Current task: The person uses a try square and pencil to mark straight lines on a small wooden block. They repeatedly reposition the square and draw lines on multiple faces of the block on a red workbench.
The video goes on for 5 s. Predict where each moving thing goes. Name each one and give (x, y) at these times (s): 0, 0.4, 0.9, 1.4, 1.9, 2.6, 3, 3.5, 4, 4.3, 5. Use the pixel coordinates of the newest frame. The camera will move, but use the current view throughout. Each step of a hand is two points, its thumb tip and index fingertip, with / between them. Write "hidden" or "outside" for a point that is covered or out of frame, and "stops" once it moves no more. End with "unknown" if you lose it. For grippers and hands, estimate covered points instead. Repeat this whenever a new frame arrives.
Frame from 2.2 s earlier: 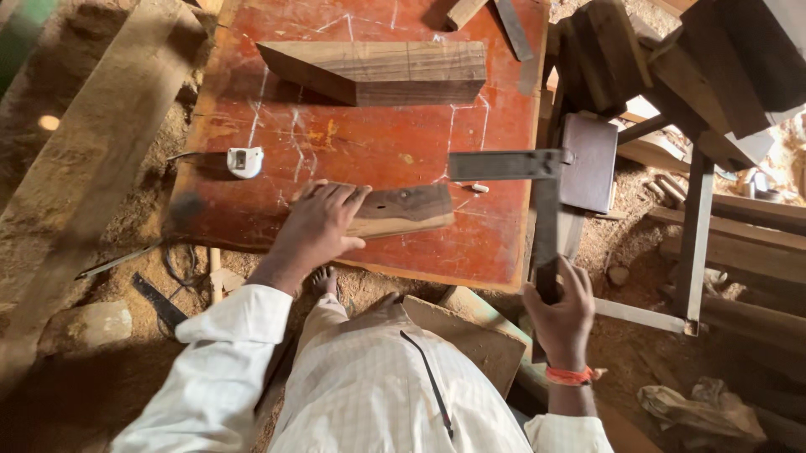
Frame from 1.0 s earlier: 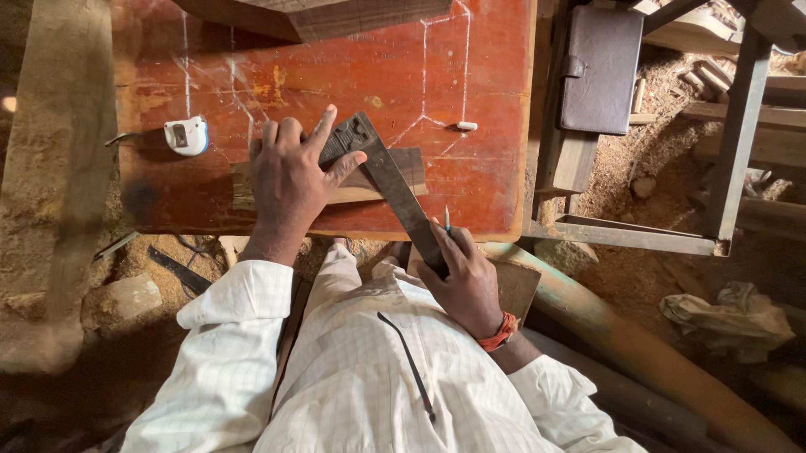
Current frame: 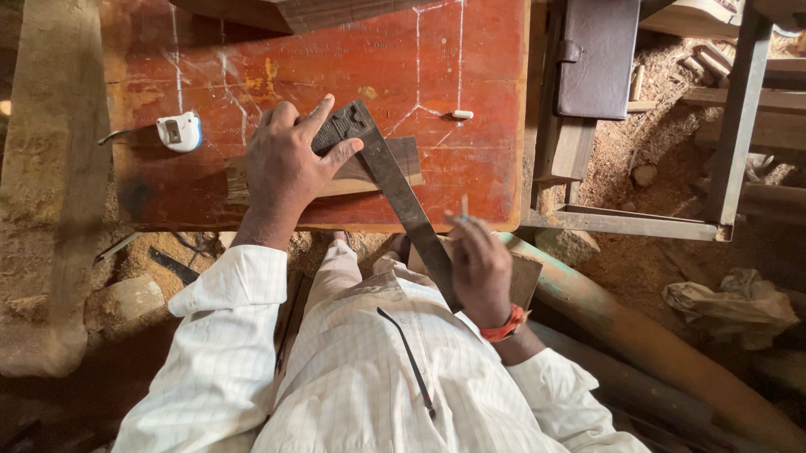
metal try square: (383, 162) (379, 159) (380, 159) (379, 160) (380, 163) (379, 159) (385, 168) (519, 142) (517, 104) (510, 115) (510, 115)
small wooden block: (327, 171) (327, 171) (327, 171) (327, 171) (327, 171) (327, 171) (327, 171) (327, 171) (346, 176) (342, 183) (333, 167)
blue pencil: (465, 211) (424, 186) (414, 186) (411, 186) (400, 158) (414, 160) (477, 219) (505, 190) (527, 168) (538, 157) (313, 160)
left hand: (364, 151)/(326, 100) (361, 147)/(324, 94) (360, 148)/(323, 95) (358, 149)/(323, 96) (360, 149)/(324, 98) (359, 147)/(324, 95) (366, 164)/(330, 113) (380, 201)/(322, 139) (279, 207)/(270, 154) (280, 216)/(263, 156) (289, 204)/(252, 125)
right hand: (454, 236)/(449, 213) (434, 204)/(425, 184) (422, 208)/(414, 185) (423, 207)/(412, 186) (406, 172)/(397, 154) (425, 181)/(414, 175) (474, 235)/(470, 212) (507, 218)/(528, 219) (516, 155)/(522, 154) (539, 160)/(539, 147) (296, 161)/(302, 151)

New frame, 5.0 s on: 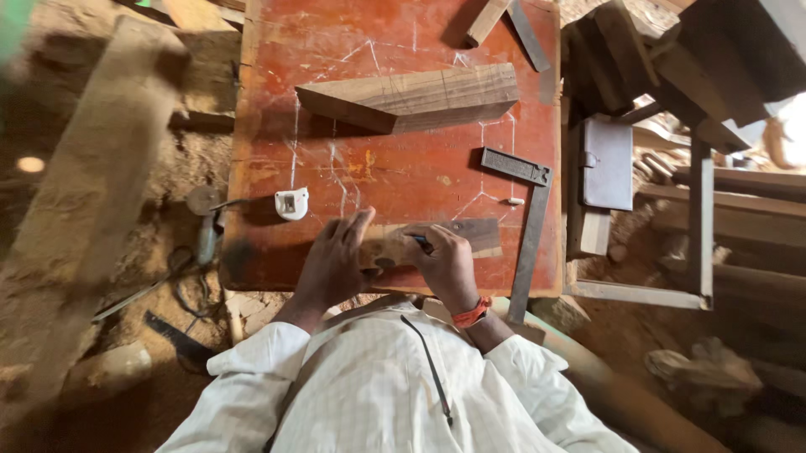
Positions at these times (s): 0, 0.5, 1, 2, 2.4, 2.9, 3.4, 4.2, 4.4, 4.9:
small wooden block: (422, 244) (415, 230) (413, 230) (416, 250) (422, 250) (427, 258) (428, 262) (432, 268) stops
blue pencil: (419, 239) (412, 235) (460, 235) (486, 239) (489, 239) (536, 227) (549, 266) (570, 329) (572, 333) (522, 213)
large angle-cut wooden block: (413, 98) (413, 98) (413, 98) (413, 98) (413, 98) (413, 98) (413, 98) (406, 56) (405, 50) (401, 62)
left hand: (382, 272)/(370, 209) (375, 260)/(373, 206) (375, 257)/(373, 200) (341, 279)/(357, 218) (340, 282)/(359, 219) (364, 289)/(339, 240) (376, 275)/(385, 275) (399, 85)/(415, 32) (403, 82)/(411, 25) (396, 92)/(403, 36)
right hand: (406, 239)/(409, 231) (401, 235)/(405, 228) (457, 238)/(452, 234) (479, 244)/(477, 236) (483, 247)/(479, 239) (541, 240)/(529, 227) (468, 289)/(472, 225) (541, 335)/(567, 320) (542, 337)/(568, 321) (516, 213)/(529, 191)

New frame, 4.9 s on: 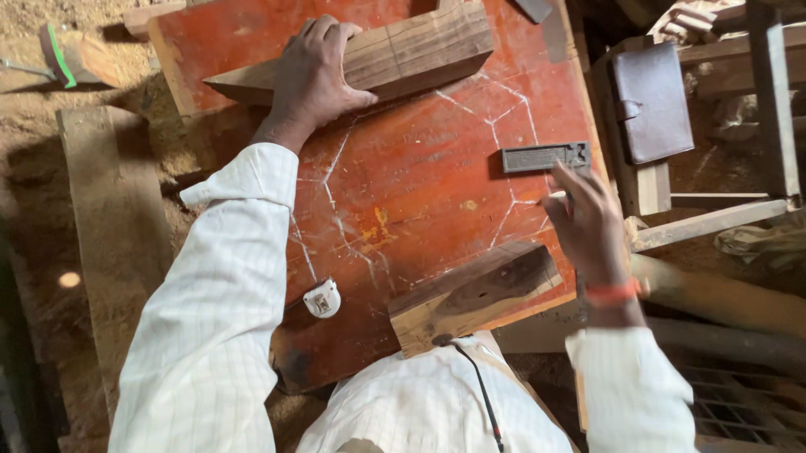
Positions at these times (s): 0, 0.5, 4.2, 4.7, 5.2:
blue pencil: (558, 194) (508, 93) hidden hidden hidden
large angle-cut wooden block: (363, 63) (366, 125) hidden hidden hidden
left hand: (370, 98)/(354, 34) (369, 159)/(362, 98) unknown
right hand: (551, 195)/(560, 166) (496, 110)/(493, 86) unknown

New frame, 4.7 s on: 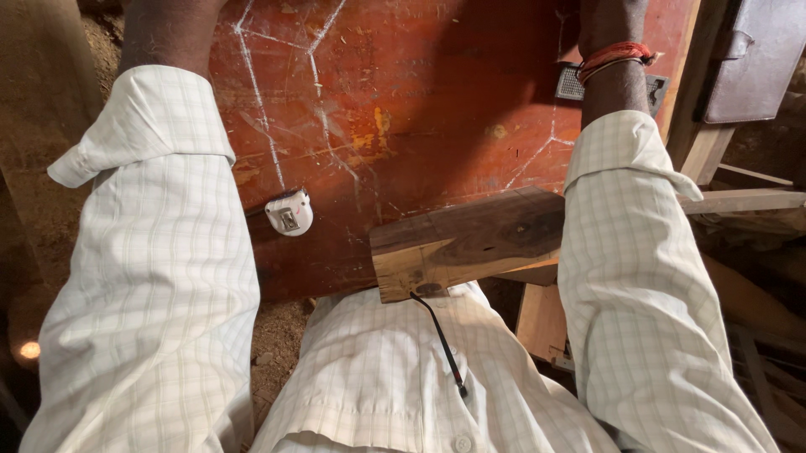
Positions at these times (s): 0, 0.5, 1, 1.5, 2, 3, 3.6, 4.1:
small wooden block: (469, 244) (469, 244) (469, 244) (436, 237) (321, 183) (227, 144) (300, 126) (280, 121)
blue pencil: hidden hidden (629, 287) (616, 258) (606, 234) (524, 206) (493, 248) (546, 260)
white tape measure: (290, 213) (290, 213) (297, 231) (614, 240) (570, 210) (495, 211) (486, 230) (479, 241)

